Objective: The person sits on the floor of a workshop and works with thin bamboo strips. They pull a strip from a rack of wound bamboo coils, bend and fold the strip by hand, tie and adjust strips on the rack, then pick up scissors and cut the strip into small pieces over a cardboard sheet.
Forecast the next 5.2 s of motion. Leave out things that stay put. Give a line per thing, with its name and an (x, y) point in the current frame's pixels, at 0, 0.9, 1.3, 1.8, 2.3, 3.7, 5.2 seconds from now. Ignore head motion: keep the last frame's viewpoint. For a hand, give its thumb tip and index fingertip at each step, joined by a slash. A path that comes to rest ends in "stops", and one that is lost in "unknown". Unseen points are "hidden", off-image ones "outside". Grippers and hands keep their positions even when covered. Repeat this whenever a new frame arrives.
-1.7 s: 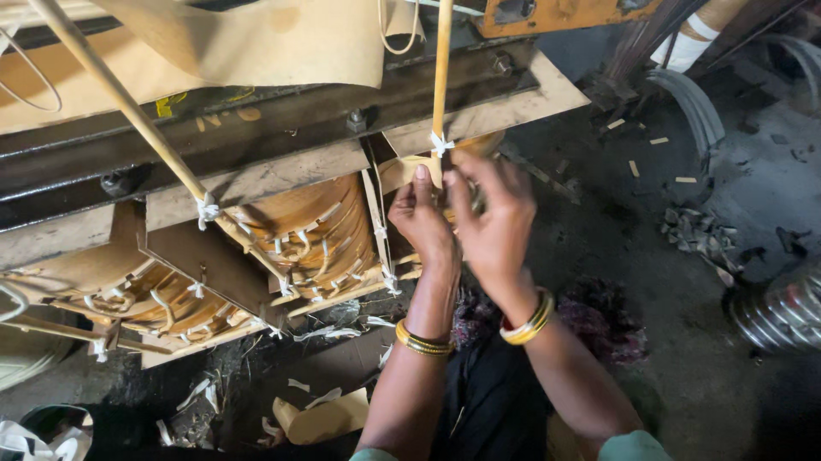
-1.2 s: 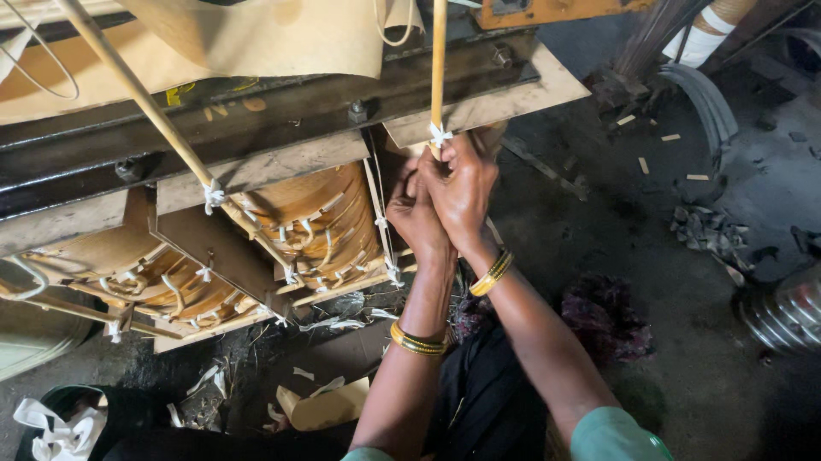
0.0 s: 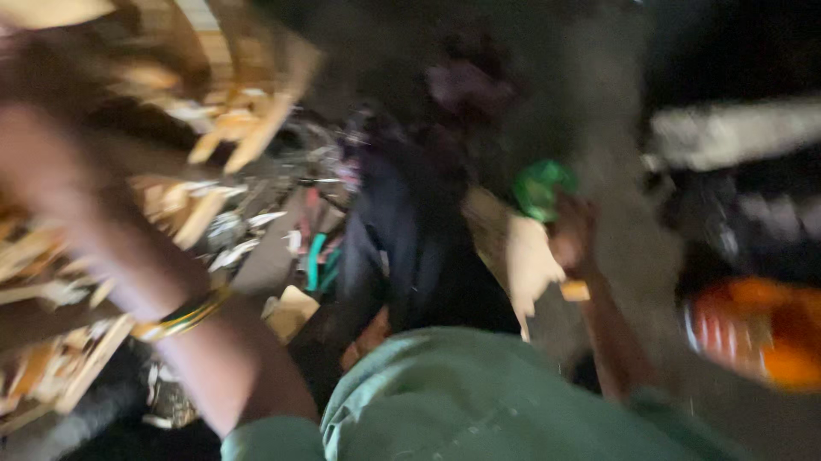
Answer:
long tan paper strip: (290, 314) (290, 314) (290, 314) (290, 314) (290, 314) (290, 314) (271, 309)
right hand: (552, 221)/(552, 188) (101, 12)/(40, 2) outside (24, 5)/(37, 4) (8, 18)/outside outside (300, 297)/(288, 273)

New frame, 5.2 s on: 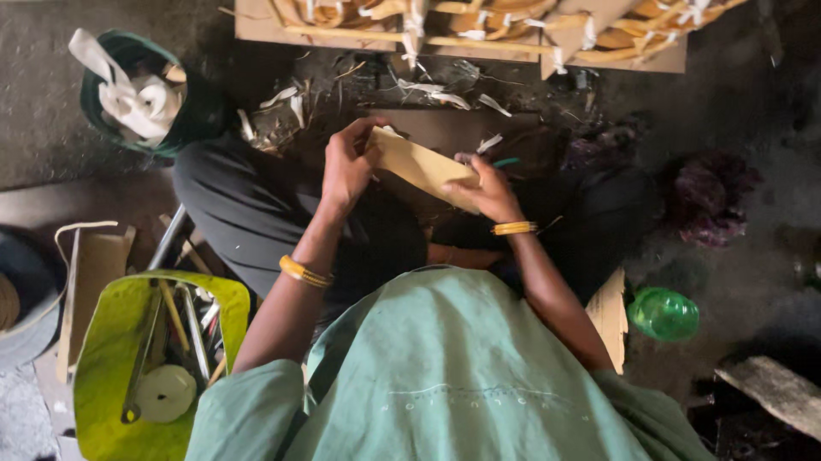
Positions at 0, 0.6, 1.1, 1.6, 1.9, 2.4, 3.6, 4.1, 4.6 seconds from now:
long tan paper strip: (423, 168) (584, 211) (593, 256) (626, 271) (623, 278) (523, 232) (389, 181) (339, 188) (306, 102)
left hand: (375, 152)/(383, 125) (501, 176)/(512, 173) (523, 209)/(535, 215) (531, 248)/(537, 243) (520, 254)/(527, 249) (429, 230)/(438, 221) (383, 132)/(393, 126) (349, 126)/(361, 102) (322, 48)/(322, 28)
right hand: (451, 186)/(460, 162) (614, 245)/(617, 233) (624, 296)/(613, 288) (673, 263)/(708, 248) (563, 210)/(591, 185) (615, 225)/(653, 215) (552, 171)/(559, 143) (389, 125)/(360, 118) (329, 49)/(318, 21)

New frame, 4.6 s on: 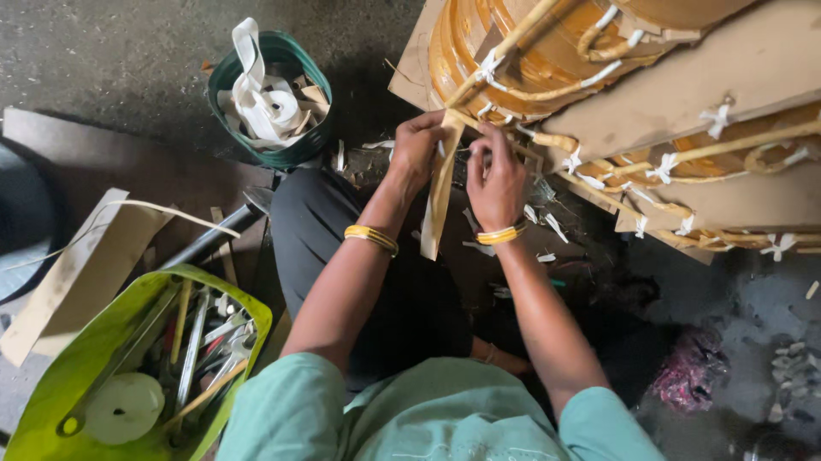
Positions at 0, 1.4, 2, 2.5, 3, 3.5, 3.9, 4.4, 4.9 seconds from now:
long tan paper strip: (440, 186) (444, 184) (453, 181) (434, 166) (531, 117) (520, 88) (515, 81) (458, 112) (445, 110)
left hand: (446, 131)/(453, 116) (455, 139)/(446, 141) (456, 124)/(456, 135) (458, 118)/(460, 105) (460, 110)/(460, 106) (465, 105)/(454, 97) (461, 104)/(450, 96) (458, 110)/(458, 93) (424, 122)/(423, 108)
right hand: (477, 150)/(481, 126) (464, 121)/(465, 119) (458, 135)/(463, 122) (461, 122)/(465, 110) (468, 126)/(481, 116) (465, 120)/(465, 97) (472, 121)/(468, 99) (464, 119)/(458, 103) (460, 115)/(455, 105)

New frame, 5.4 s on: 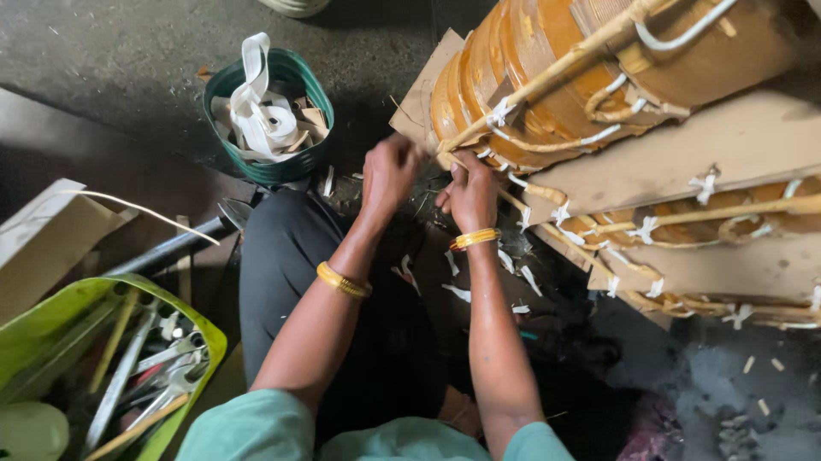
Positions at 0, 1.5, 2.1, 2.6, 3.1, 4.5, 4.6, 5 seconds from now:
long tan paper strip: (444, 160) (404, 200) (400, 196) (445, 137) (451, 154) (407, 191) (411, 190) (425, 168)
left hand: (421, 155)/(418, 154) (423, 178)/(420, 183) (423, 167)/(416, 175) (430, 161)/(432, 144) (427, 156)/(424, 148) (420, 168)/(410, 167) (426, 159)/(415, 168) (425, 160)/(432, 146)
right hand: (453, 164)/(445, 156) (447, 163)/(443, 161) (440, 175)/(442, 160) (432, 160)/(439, 159) (431, 180)/(446, 156) (429, 185)/(439, 163) (432, 183)/(442, 160) (431, 168)/(438, 153)

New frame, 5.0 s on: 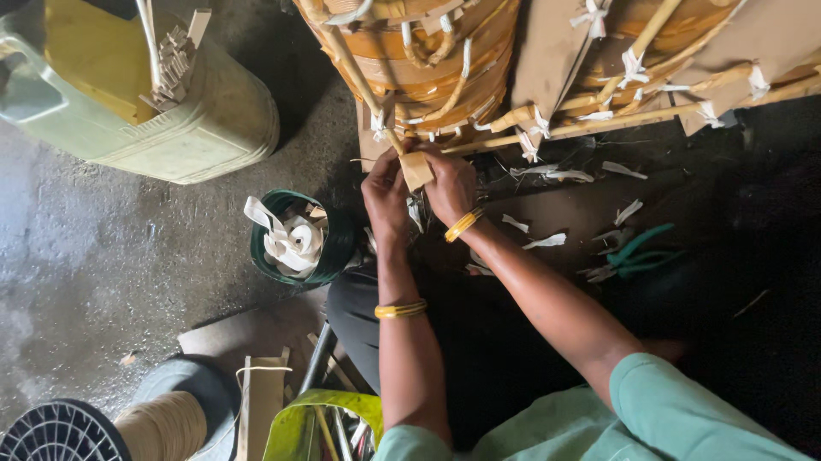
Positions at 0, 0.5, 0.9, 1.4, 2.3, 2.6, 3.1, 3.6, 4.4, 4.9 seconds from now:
long tan paper strip: (416, 169) (432, 150) (425, 151) (390, 166) (425, 165) (422, 150) (396, 155) (393, 162) (398, 162) (409, 159)
left hand: (407, 165)/(404, 149) (408, 155)/(399, 153) (407, 173)/(397, 150) (387, 169)/(377, 169) (406, 158)/(399, 150) (408, 155)/(396, 149) (393, 166)/(384, 143) (393, 168)/(380, 164) (382, 159)/(395, 156) (404, 158)/(403, 144)
right hand: (421, 164)/(415, 148) (431, 188)/(423, 151) (419, 184)/(410, 150) (415, 169)/(409, 151) (430, 170)/(430, 147) (428, 199)/(423, 162) (412, 175)/(404, 150) (414, 182)/(410, 141) (426, 164)/(414, 152) (416, 160)/(426, 158)

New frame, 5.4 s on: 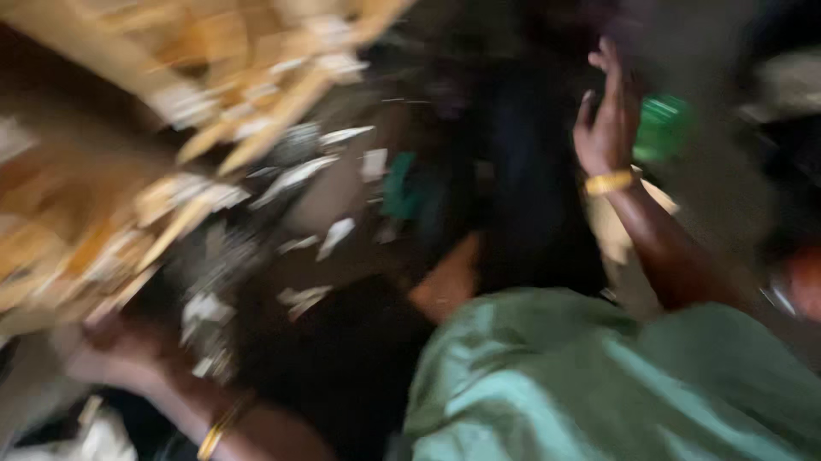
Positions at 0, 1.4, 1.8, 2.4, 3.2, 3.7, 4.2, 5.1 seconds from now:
long tan paper strip: hidden (127, 257) (102, 265) (104, 258) (101, 264) (94, 270) hidden hidden
left hand: (71, 320)/(77, 286) (117, 262)/(99, 254) (110, 259)/(90, 251) (112, 257)/(89, 248) (112, 275)/(59, 270) (97, 277)/(64, 274) (168, 256)/(114, 274) (189, 264)/(178, 251)
right hand: (585, 87)/(601, 44) (168, 285)/(123, 252) (102, 273)/(91, 271) (118, 253)/(123, 248) (173, 266)/(135, 263) (151, 270)/(102, 266) (128, 303)/(97, 312) outside

